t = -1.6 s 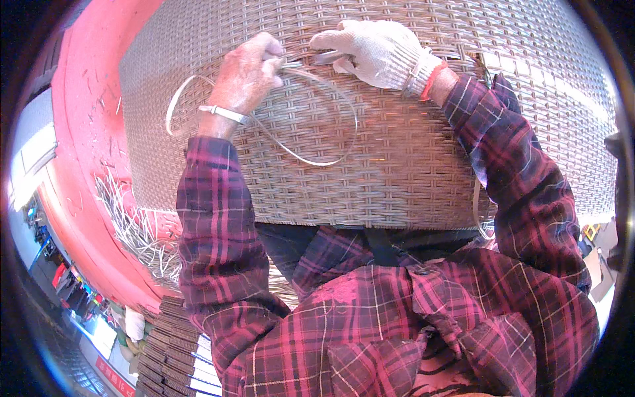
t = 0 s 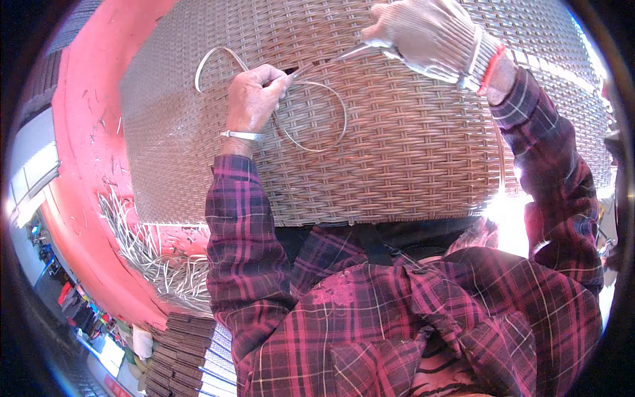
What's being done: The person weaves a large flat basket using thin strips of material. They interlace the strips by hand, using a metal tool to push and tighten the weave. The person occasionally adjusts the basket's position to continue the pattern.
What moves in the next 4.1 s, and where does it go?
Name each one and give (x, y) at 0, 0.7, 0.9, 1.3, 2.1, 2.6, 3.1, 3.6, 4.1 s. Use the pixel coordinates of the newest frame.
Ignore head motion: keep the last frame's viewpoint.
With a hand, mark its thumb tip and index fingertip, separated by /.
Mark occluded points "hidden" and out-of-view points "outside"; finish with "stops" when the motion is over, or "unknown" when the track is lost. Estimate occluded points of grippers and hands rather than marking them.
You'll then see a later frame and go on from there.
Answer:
thin beige weaving strip: (303, 148) (302, 148) (306, 149) (306, 148) (332, 128) (314, 142) (310, 147) (328, 144) (337, 129)
flat metal weaving tool: (352, 52) (336, 60) (338, 60) (343, 56) (407, 41) (395, 44) (373, 50) (392, 49) (413, 38)
left hand: (290, 79)/(285, 85) (309, 66)/(302, 69) (315, 60)/(308, 62) (306, 62)/(302, 61) (376, 46)/(377, 28) (317, 54)/(317, 58) (325, 58)/(317, 60) (353, 52)/(342, 54) (359, 35)/(357, 21)
right hand: (403, 46)/(394, 34) (347, 64)/(324, 51) (350, 60)/(323, 46) (359, 61)/(339, 40) (454, 65)/(438, 48) (442, 43)/(431, 34) (381, 60)/(367, 43) (405, 52)/(383, 41) (465, 58)/(442, 43)

